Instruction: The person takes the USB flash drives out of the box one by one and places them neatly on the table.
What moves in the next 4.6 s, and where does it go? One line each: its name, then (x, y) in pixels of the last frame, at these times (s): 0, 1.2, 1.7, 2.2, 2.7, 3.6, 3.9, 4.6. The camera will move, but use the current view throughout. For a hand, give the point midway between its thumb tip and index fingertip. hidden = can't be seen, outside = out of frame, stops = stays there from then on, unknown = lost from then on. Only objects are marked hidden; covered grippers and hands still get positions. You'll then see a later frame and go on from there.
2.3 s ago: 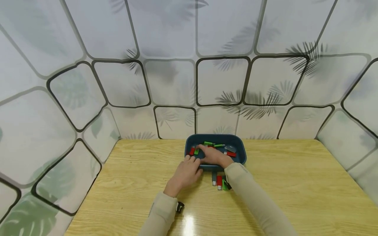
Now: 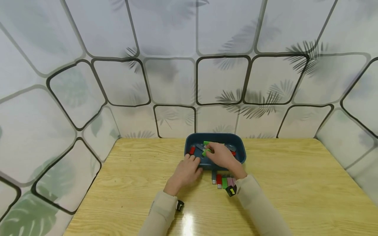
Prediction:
green USB flash drive: (206, 152) (225, 170) (237, 188) (241, 191) (246, 202) stops
right hand: (206, 152) (223, 167) (232, 183) (235, 186) (239, 194) (241, 191) (240, 184) (231, 157)

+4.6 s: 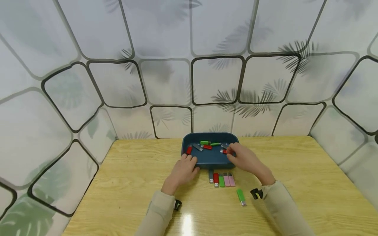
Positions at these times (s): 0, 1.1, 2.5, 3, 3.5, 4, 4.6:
gray USB flash drive: (224, 146) hidden (230, 154) (234, 160) (228, 175) (228, 179) (229, 189)
right hand: (227, 156) (220, 150) (222, 156) (226, 162) (223, 169) (223, 182) (222, 192)

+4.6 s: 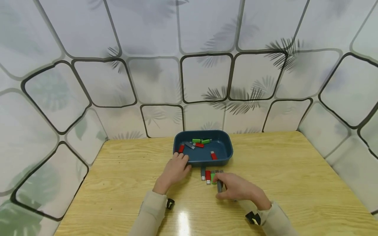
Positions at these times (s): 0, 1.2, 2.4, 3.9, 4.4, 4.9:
gray USB flash drive: (220, 186) (217, 193) (223, 190) (227, 190) stops
right hand: (213, 189) (213, 198) (221, 193) (218, 170) (210, 152) (205, 151)

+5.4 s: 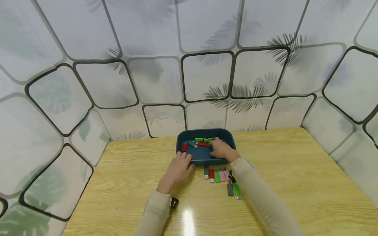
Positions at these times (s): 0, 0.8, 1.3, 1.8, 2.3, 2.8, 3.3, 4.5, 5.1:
red USB flash drive: hidden hidden (214, 150) (210, 155) (214, 185) (215, 196) (216, 198) (217, 193) (219, 193)
right hand: (209, 150) (212, 151) (210, 142) (208, 148) (209, 177) (207, 190) (209, 191) (212, 196) (214, 195)

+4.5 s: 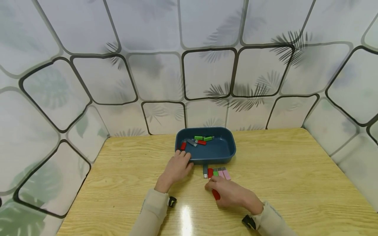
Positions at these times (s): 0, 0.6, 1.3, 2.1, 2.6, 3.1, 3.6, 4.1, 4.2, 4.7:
red USB flash drive: (216, 193) (218, 193) (222, 193) stops
right hand: (211, 196) (213, 195) (217, 195) (221, 192) (218, 188) (217, 176) (215, 163) (212, 156) (211, 154) (208, 150)

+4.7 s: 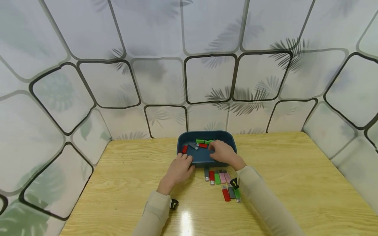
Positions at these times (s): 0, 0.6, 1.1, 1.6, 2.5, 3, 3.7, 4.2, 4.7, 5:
right hand: (209, 153) (208, 157) (203, 156) (203, 157) (197, 156) (197, 153) (194, 148) (196, 149) (197, 150) (197, 147)

